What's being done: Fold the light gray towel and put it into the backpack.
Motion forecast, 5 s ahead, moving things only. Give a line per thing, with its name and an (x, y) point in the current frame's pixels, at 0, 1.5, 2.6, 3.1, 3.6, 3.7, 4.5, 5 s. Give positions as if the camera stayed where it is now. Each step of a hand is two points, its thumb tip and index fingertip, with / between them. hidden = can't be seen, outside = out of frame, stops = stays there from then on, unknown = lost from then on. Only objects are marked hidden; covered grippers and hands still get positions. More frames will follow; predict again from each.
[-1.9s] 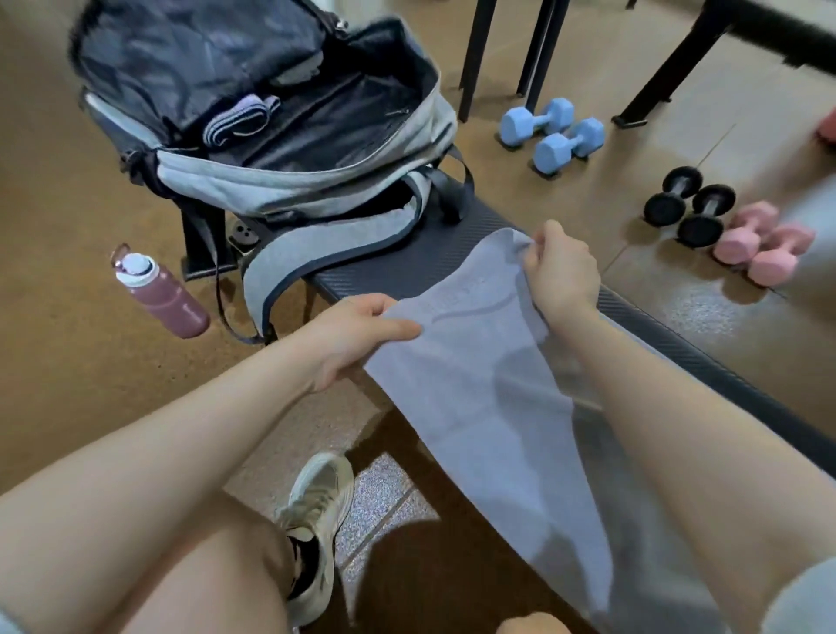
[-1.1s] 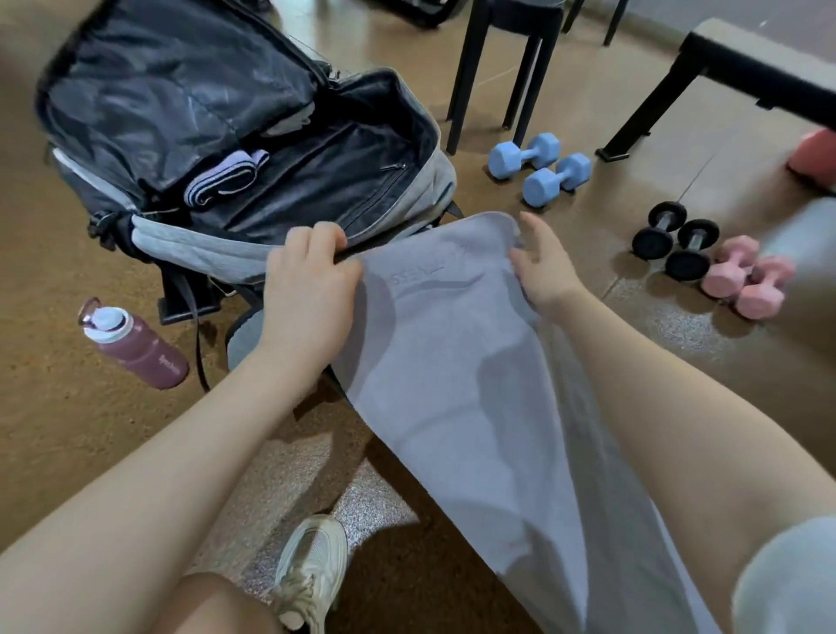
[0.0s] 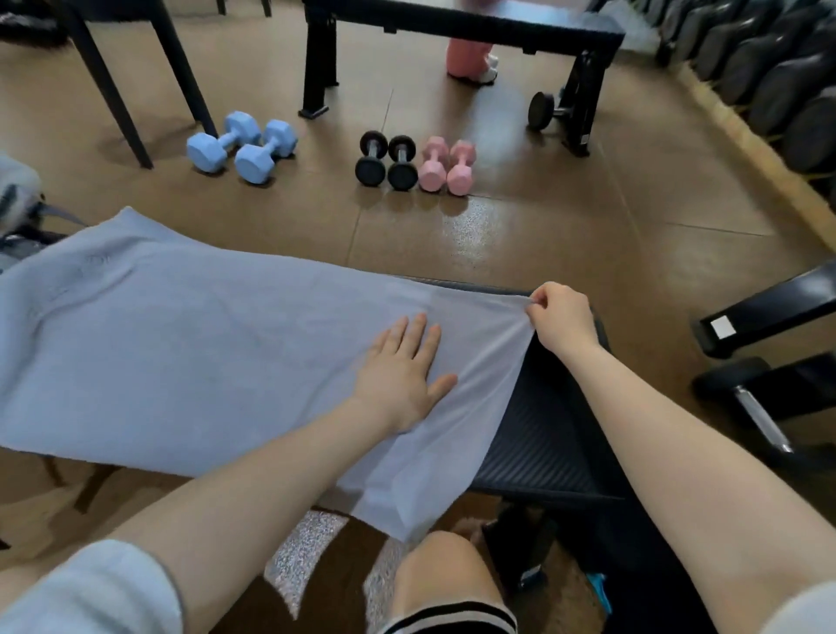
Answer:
light gray towel: (255, 359) (321, 370) (231, 382) (180, 321) (307, 355) (335, 361) (376, 361) (373, 375)
left hand: (451, 367)/(434, 315) (288, 381)/(279, 353) (6, 337)/outside outside (197, 273)/(184, 282) (272, 286)/(264, 290) (372, 388)/(375, 388) (253, 394)/(211, 386)
right hand: (538, 302)/(530, 304) (317, 373)/(320, 381) (124, 248)/(127, 252) (116, 133)/(109, 139) (334, 191)/(326, 190) (383, 204)/(373, 203) (440, 388)/(438, 392) (445, 478)/(441, 446)

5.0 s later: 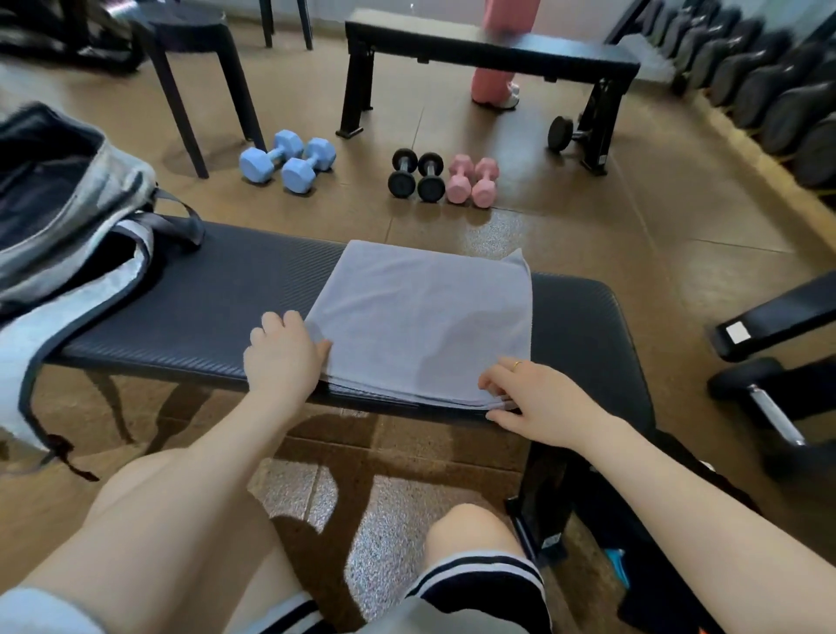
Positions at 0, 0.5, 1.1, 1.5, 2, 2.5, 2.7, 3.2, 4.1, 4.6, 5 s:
light gray towel: (425, 324) (440, 279) (475, 211) (478, 308) (495, 342) (488, 322) (486, 320) (482, 315) (482, 312) (456, 305) (454, 313)
left hand: (325, 338)/(292, 330) (336, 230)/(329, 241) (370, 180)/(372, 177) (368, 322)/(371, 320) (398, 276)/(390, 301) (406, 247)/(400, 264) (410, 245)/(401, 256) (484, 320)/(462, 274) (551, 352)/(532, 295) (511, 303)/(500, 299) (429, 288)/(422, 270)
right hand: (484, 409)/(480, 386) (528, 251)/(526, 252) (581, 200)/(578, 189) (572, 344)/(568, 348) (614, 345)/(604, 350) (590, 300)/(581, 303) (589, 293)/(579, 301) (485, 322)/(498, 290) (554, 327)/(563, 322) (517, 302)/(502, 284) (472, 343)/(494, 280)

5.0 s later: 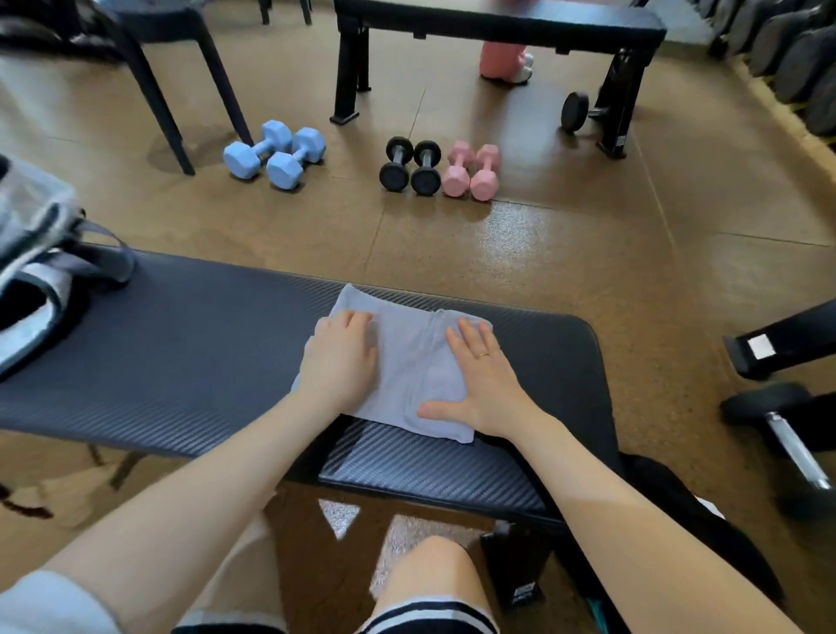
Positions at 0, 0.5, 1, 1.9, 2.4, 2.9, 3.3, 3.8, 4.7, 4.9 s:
light gray towel: (398, 366) (327, 357) (280, 353) (297, 358) (161, 350) outside outside outside outside hidden
left hand: (369, 338)/(366, 313) (291, 337)/(266, 342) (299, 415)/(307, 365) (272, 436)/(295, 382) (149, 370)/(129, 307) outside outside outside outside outside
right hand: (412, 409)/(450, 323) (323, 397)/(378, 318) (294, 397)/(327, 318) (316, 408)/(305, 359) (173, 344)/(177, 308) outside outside outside outside outside

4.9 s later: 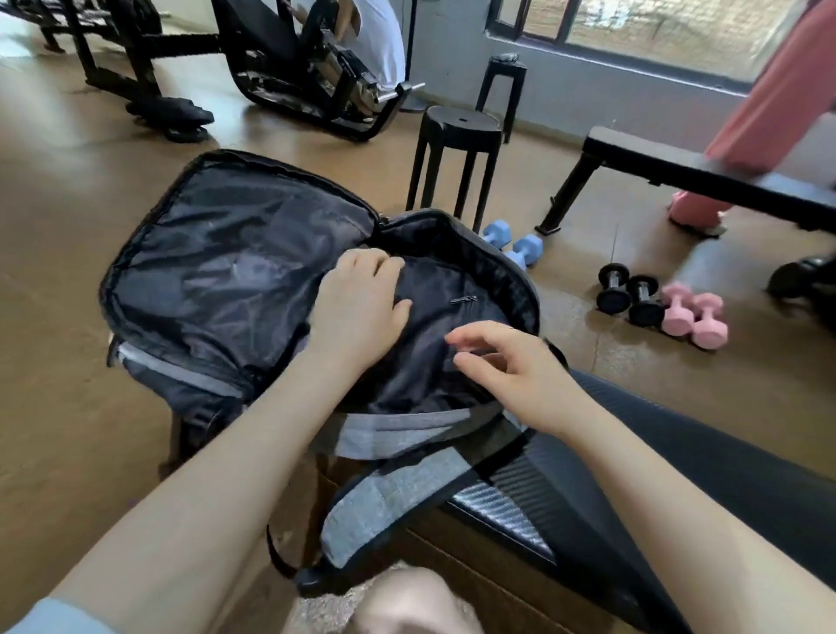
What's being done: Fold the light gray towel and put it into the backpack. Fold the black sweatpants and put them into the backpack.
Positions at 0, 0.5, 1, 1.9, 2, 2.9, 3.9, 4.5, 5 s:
left hand: (408, 297)/(396, 257) outside outside outside outside unknown
right hand: (453, 354)/(440, 339) outside outside outside outside unknown

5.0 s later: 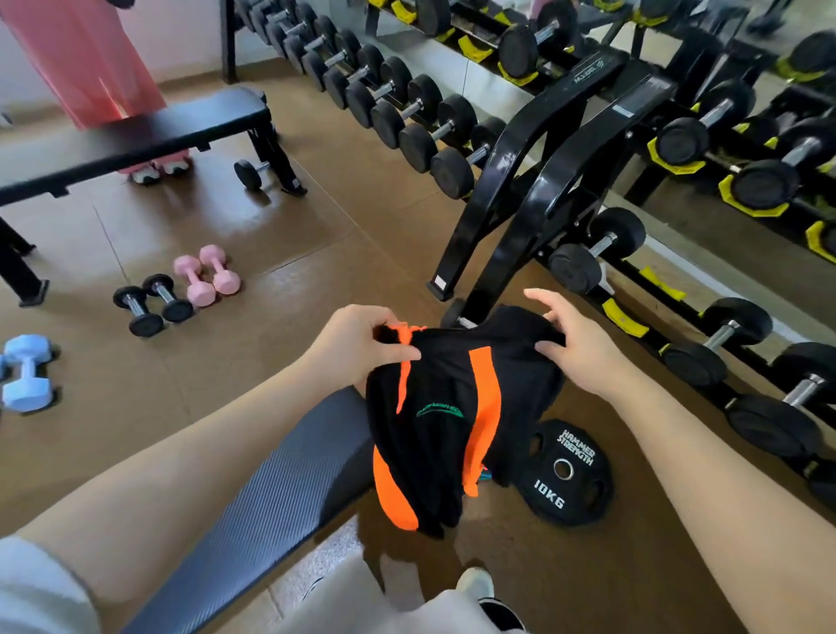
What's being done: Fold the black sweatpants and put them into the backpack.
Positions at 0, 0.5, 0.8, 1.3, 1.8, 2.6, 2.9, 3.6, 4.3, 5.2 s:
black garment with orange stripes: (451, 412) (390, 414) (376, 403) (398, 402) (397, 384) (513, 338) (523, 320) (281, 489) (179, 557) (235, 511)
left hand: (416, 353)/(400, 347) (365, 326)/(351, 321) (342, 344)/(316, 343) (340, 342)/(317, 340) (335, 328)/(312, 337) (491, 341)/(491, 328) (498, 333)/(500, 333) (216, 543)/(219, 570) outside (240, 467)/(207, 461)
right hand: (538, 344)/(517, 302) (453, 402)/(460, 402) (458, 328)/(469, 340) (495, 336)/(488, 332) (477, 331)/(487, 319) (554, 281)/(544, 277) (516, 248)/(508, 251) (216, 428)/(212, 433) (85, 565)/(51, 560) (276, 398)/(280, 401)

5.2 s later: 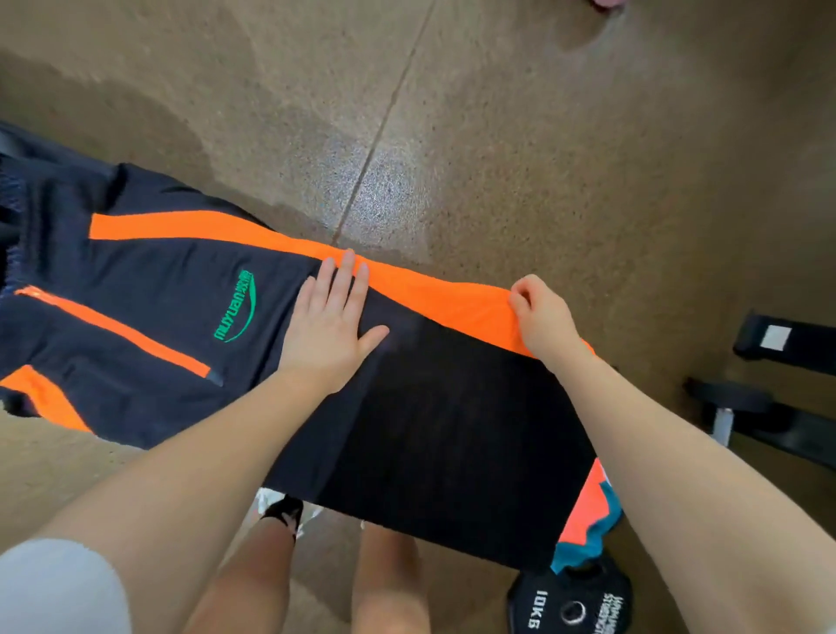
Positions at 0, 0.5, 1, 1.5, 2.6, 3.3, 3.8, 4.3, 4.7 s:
black garment with orange stripes: (320, 373) (319, 368) (312, 390) (233, 412) (195, 454) (226, 439) (278, 390) (268, 377) (277, 386)
left hand: (381, 327)/(357, 263) (311, 325)/(294, 275) (62, 363)/(3, 318) outside (45, 520)/(40, 541) (37, 405)/(33, 427) (146, 401)/(140, 341) (141, 407)/(114, 328) (191, 442)/(203, 394)
right hand: (514, 293)/(511, 300) (419, 334)/(426, 297) (214, 399)/(251, 361) (182, 466)/(206, 415) (58, 563)/(93, 521) (191, 434)/(179, 416) (221, 451)/(243, 424) (321, 340)/(320, 309) (283, 494)/(298, 488)

